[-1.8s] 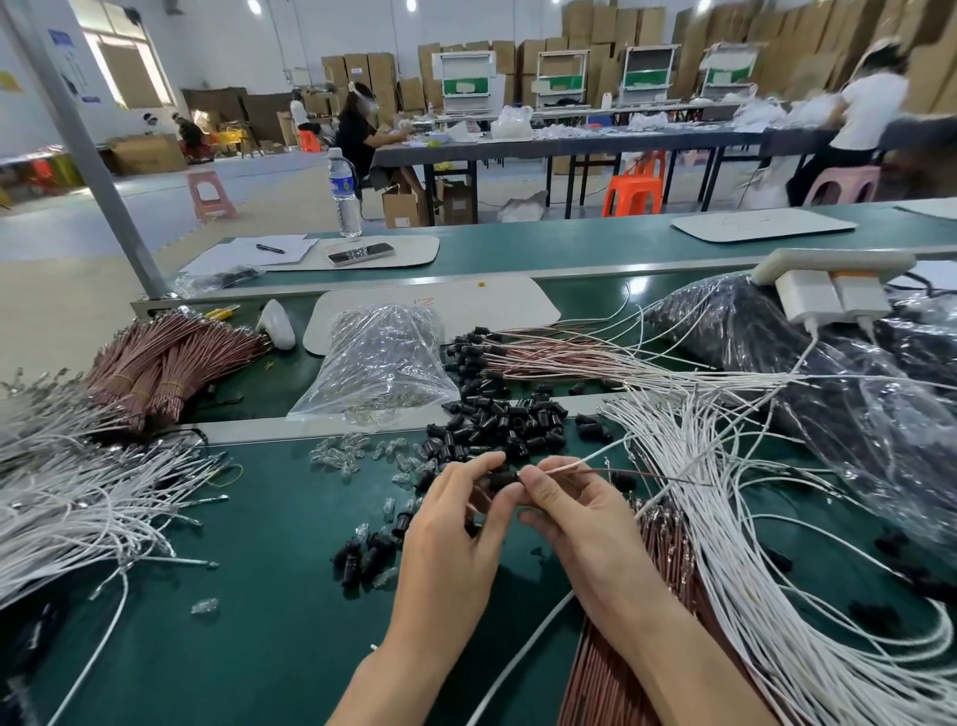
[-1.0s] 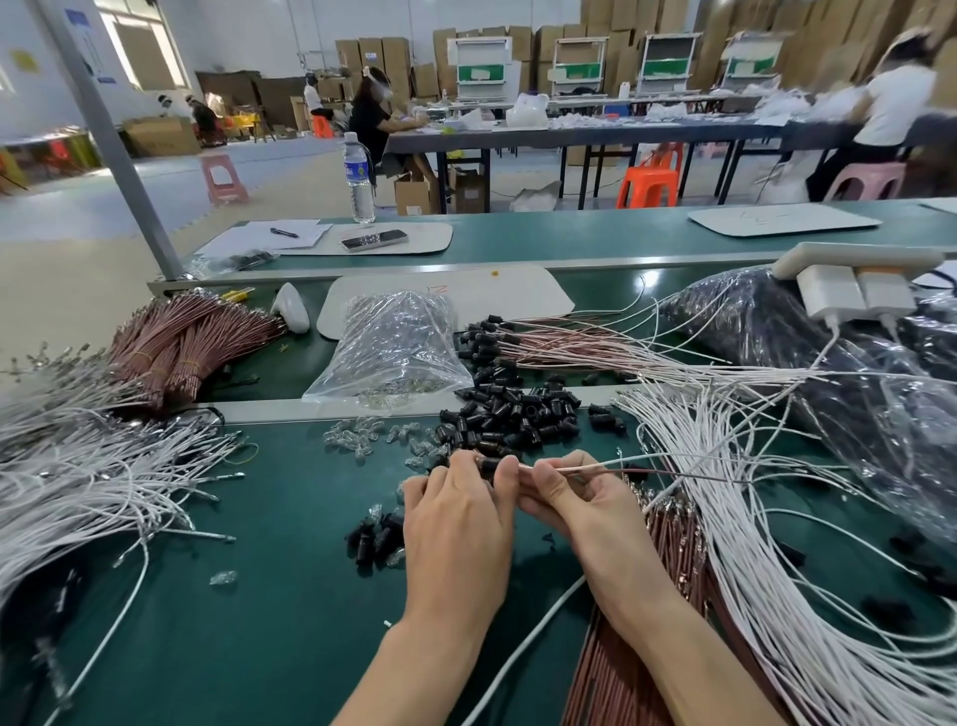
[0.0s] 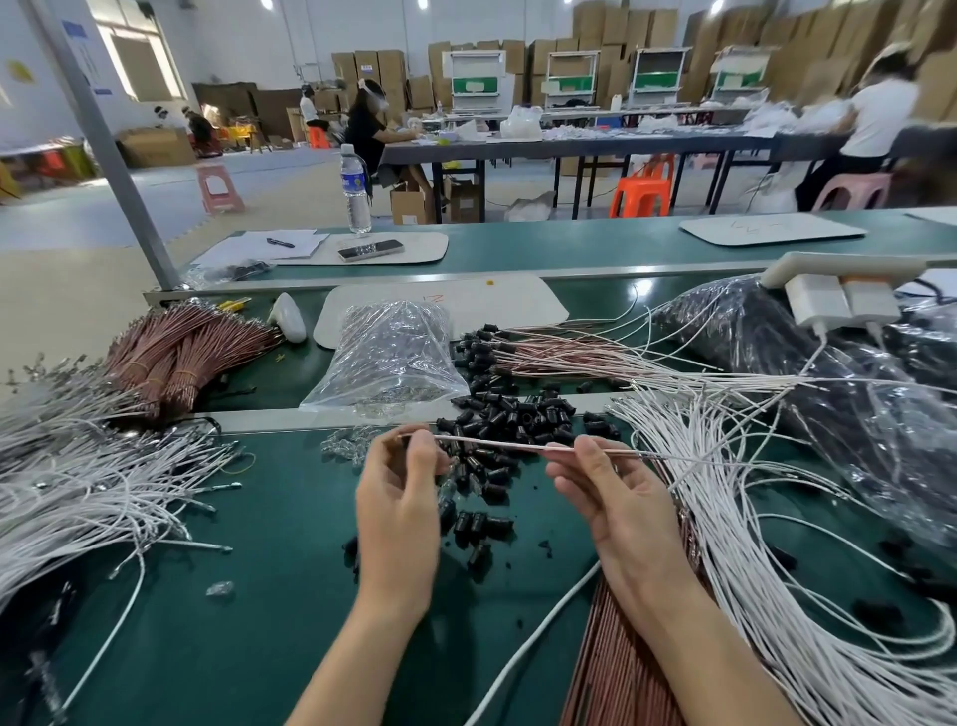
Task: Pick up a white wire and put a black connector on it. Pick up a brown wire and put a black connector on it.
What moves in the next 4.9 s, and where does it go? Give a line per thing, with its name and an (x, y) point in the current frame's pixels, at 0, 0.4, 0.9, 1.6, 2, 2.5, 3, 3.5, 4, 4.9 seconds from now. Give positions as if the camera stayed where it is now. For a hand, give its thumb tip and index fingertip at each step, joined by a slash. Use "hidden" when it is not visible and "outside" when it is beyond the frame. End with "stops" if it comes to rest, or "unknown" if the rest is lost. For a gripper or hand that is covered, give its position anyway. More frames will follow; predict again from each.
white and brown wire pair with black connector: (553, 449) (559, 395) hidden hidden hidden hidden hidden hidden hidden hidden
brown wire: hidden hidden hidden hidden (638, 538) (398, 413) (434, 442) (431, 437) (436, 439) (441, 448)
black connector: hidden hidden hidden hidden hidden (573, 434) (570, 435) (559, 438) (560, 436) (528, 450)
left hand: (424, 434)/(438, 439) (395, 399)/(413, 389) (452, 277)/(460, 292) (599, 519)/(586, 536) (618, 498)/(606, 522) (373, 392)/(391, 390) (370, 436)/(374, 437) (358, 438)/(360, 437) (378, 442)/(379, 438) (389, 440)/(396, 444)
right hand: (585, 443)/(568, 438) (644, 387)/(614, 384) (632, 266)/(624, 271) (654, 385)/(637, 368) (665, 403)/(644, 384) (571, 438)/(562, 408) (576, 430)/(567, 421) (565, 440)/(558, 426) (564, 442)/(561, 427) (538, 467)/(524, 437)

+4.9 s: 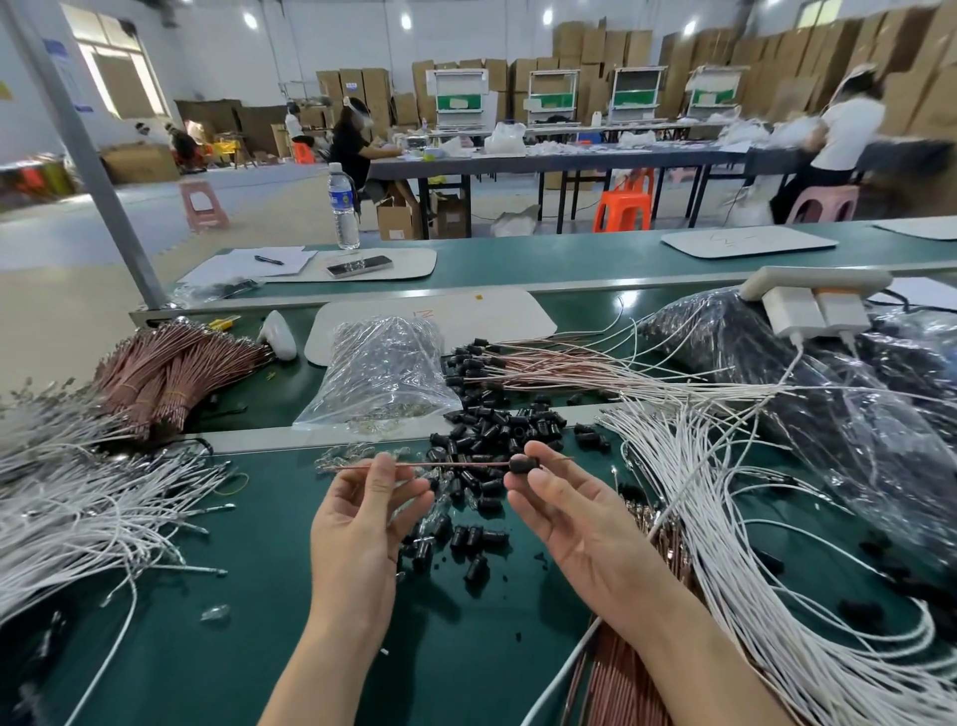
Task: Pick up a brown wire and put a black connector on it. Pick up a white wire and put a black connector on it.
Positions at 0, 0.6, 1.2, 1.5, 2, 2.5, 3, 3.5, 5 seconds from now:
brown wire: (437, 464) (542, 458) (711, 431) (720, 434) (736, 440) (740, 426) (677, 429) (660, 426) (630, 439)
black connector: (522, 464) (512, 468) (675, 431) (683, 435) (695, 440) (703, 427) (640, 439) (620, 440) (583, 447)
white wire: hidden hidden hidden hidden (651, 453) (603, 412) (360, 479) (384, 476) (390, 544)
left hand: (385, 458)/(391, 462) (461, 479)/(468, 490) (555, 473)/(559, 489) (612, 433)/(605, 472) (623, 456)/(621, 474) (524, 312)/(535, 331) (288, 447)/(268, 444) (447, 579)/(467, 513) (488, 501)/(488, 499)
right hand: (532, 481)/(517, 451) (520, 483)/(505, 449) (682, 429)/(682, 410) (692, 434)/(693, 412) (700, 448)/(702, 420) (701, 430)/(698, 405) (640, 447)/(635, 416) (622, 444)/(615, 413) (588, 450)/(579, 420)

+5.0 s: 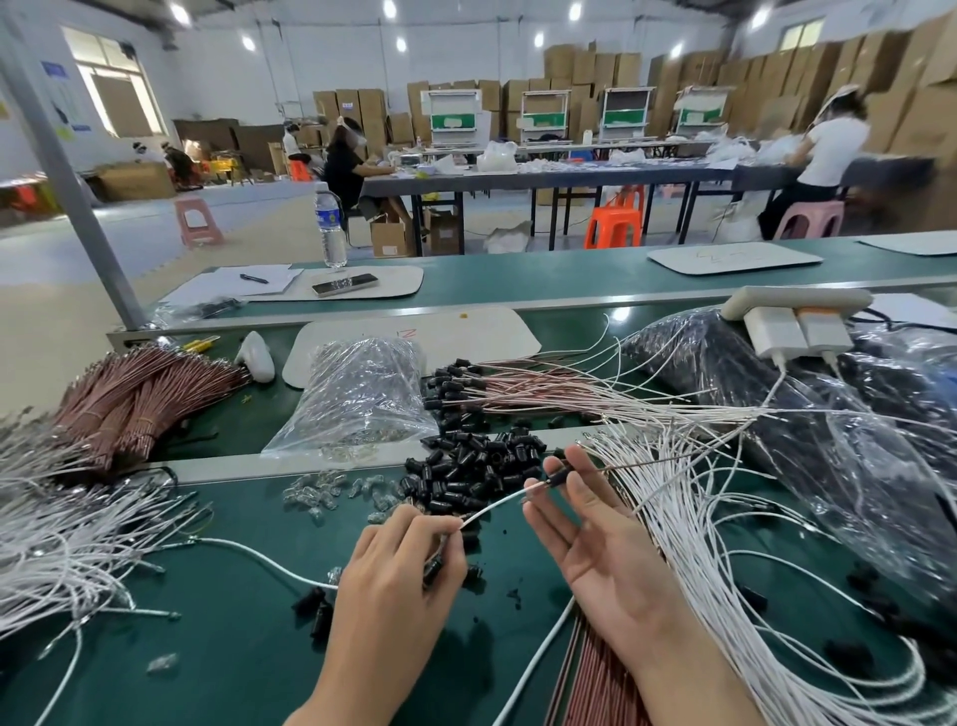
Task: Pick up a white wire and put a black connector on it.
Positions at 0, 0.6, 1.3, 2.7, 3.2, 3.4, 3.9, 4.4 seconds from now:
brown wire: (606, 469) (596, 480) (591, 484) (583, 497) (575, 485) (574, 488) (549, 504) (541, 513)
black connector: (558, 477) (548, 483) (539, 491) (532, 494) (531, 493) (524, 495) (493, 510) (468, 523)
white wire: (351, 585) (349, 585) (342, 583) (334, 588) (331, 591) (330, 594) (331, 603) (317, 610)
left hand: (457, 536)/(459, 533) (463, 545)/(471, 532) (451, 545)/(451, 542) (441, 533)/(445, 535) (438, 530)/(443, 532) (440, 533)/(443, 531) (456, 543)/(466, 519) (451, 529)/(453, 513)
right hand: (562, 481)/(554, 448) (549, 486)/(538, 458) (547, 492)/(530, 465) (536, 503)/(514, 465) (538, 501)/(517, 469) (532, 505)/(515, 476) (500, 524)/(484, 487) (489, 519)/(473, 511)

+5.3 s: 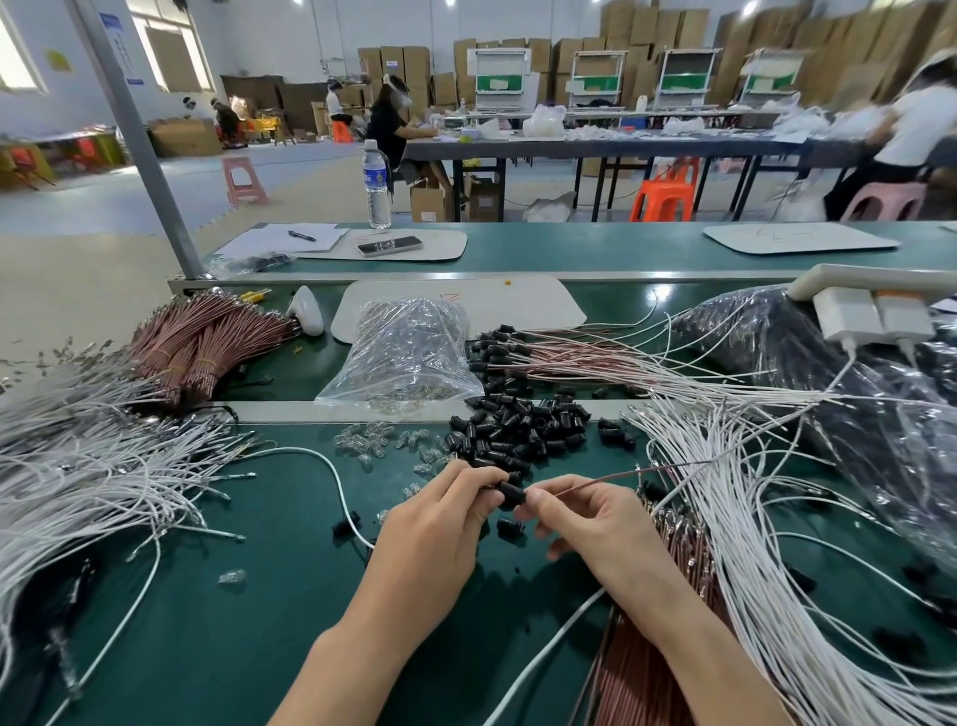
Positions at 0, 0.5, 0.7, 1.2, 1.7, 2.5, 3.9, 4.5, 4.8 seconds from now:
brown wire: (601, 477) (597, 478) (601, 476) (601, 478) (589, 480) (579, 475) (620, 455) (617, 448) (650, 439)
black connector: (511, 493) (516, 500) (519, 496) (514, 496) (523, 510) (520, 482) (549, 465) (543, 466) (596, 442)
white wire: (369, 545) (373, 548) (372, 546) (371, 537) (374, 533) (386, 534) (424, 490) (499, 477) (542, 454)
left hand: (493, 486)/(499, 473) (506, 495)/(511, 484) (510, 497)/(512, 481) (512, 506)/(511, 471) (516, 501)/(520, 482) (510, 492)/(518, 469) (482, 486)/(483, 481) (485, 483)/(485, 476) (471, 491)/(470, 481)
right hand: (529, 494)/(522, 501) (528, 501)/(522, 507) (531, 496)/(525, 500) (529, 491)/(521, 492) (535, 509)/(522, 510) (550, 453)/(523, 486) (559, 465)/(545, 445) (554, 465)/(538, 446) (606, 447)/(590, 428)

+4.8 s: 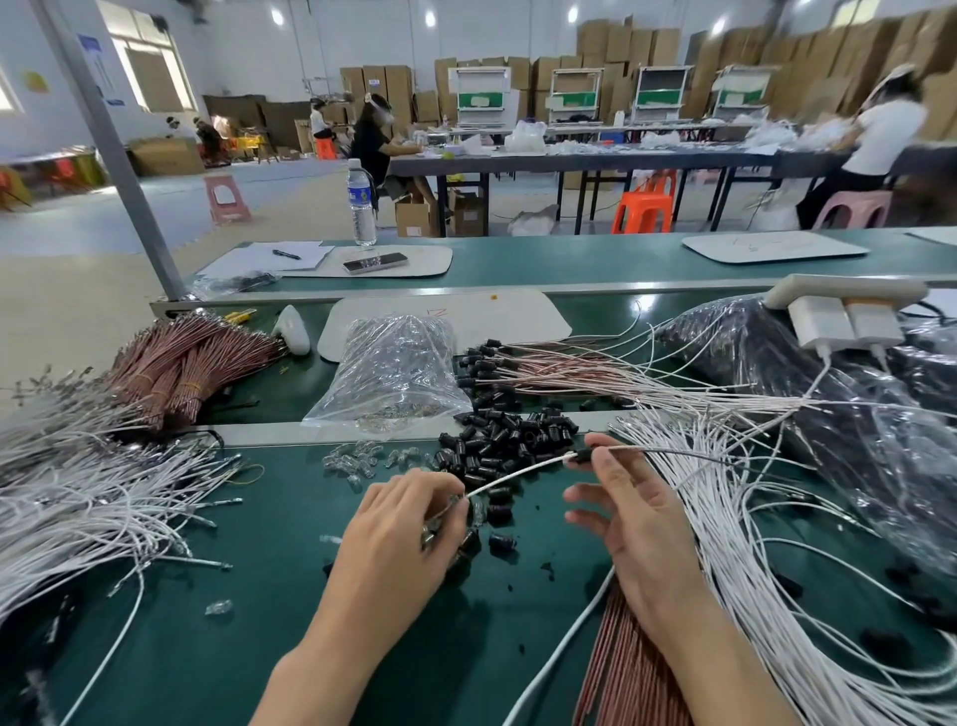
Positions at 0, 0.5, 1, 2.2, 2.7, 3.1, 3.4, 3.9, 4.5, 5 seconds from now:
brown wire: (636, 451) (613, 458) (612, 457) (614, 468) (614, 469) (613, 469) (612, 469) (615, 471) stops
black connector: (583, 455) (555, 470) (556, 469) (565, 477) (555, 483) (550, 486) stops
white wire: (531, 469) (584, 461) (589, 459) (606, 466) (606, 469) stops
left hand: (462, 509)/(461, 498) (483, 510)/(476, 492) (466, 498)/(463, 487) (497, 520)/(498, 501) (488, 512)/(494, 511) (494, 515)/(499, 524) (493, 511)/(503, 512) (494, 505)/(504, 506) (495, 515)/(499, 519) (499, 512)/(500, 525)
right hand: (593, 460)/(577, 441) (568, 470)/(550, 453) (570, 467)/(549, 449) (530, 495)/(531, 466) (517, 503)/(522, 473) (514, 508)/(516, 475) (517, 509)/(519, 477) (513, 510)/(515, 475) (507, 515)/(512, 475) (507, 512)/(514, 465)

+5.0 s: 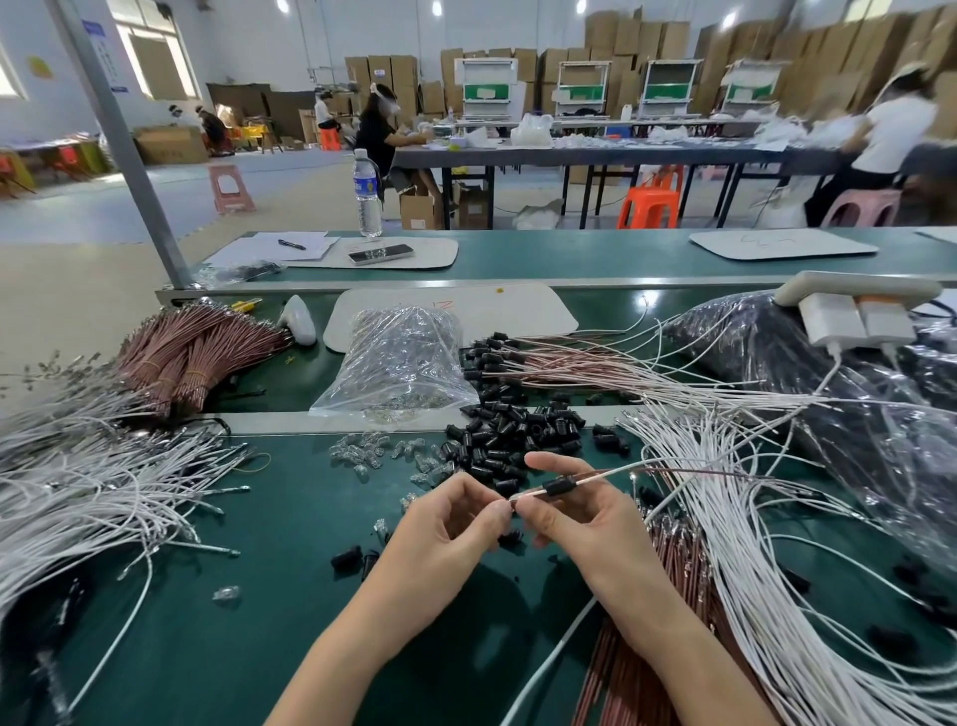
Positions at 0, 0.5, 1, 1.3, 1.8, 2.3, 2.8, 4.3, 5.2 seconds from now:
brown wire: (625, 470) (625, 472) (628, 484) (629, 486) (631, 489) (624, 483) (646, 472) (655, 481) (651, 481)
black connector: (559, 485) (564, 482) (564, 485) (566, 485) (569, 484) (567, 484) (589, 472) stops
white wire: (618, 469) (619, 472) (621, 469) (623, 467) (625, 468) (620, 468) (639, 465) stops
left hand: (507, 504)/(508, 517) (499, 499)/(507, 508) (507, 506)/(513, 510) (515, 505)/(517, 507) (512, 502)/(518, 505) (518, 504)/(519, 511) (419, 475)/(426, 458) (518, 487)/(526, 465) (527, 490)/(531, 472)
right hand: (515, 504)/(523, 457) (530, 488)/(526, 455) (528, 482)/(511, 496) (524, 491)/(513, 482) (526, 488)/(514, 484) (524, 491)/(512, 493) (546, 481)/(529, 473) (564, 475)/(541, 476) (555, 476)/(535, 484)

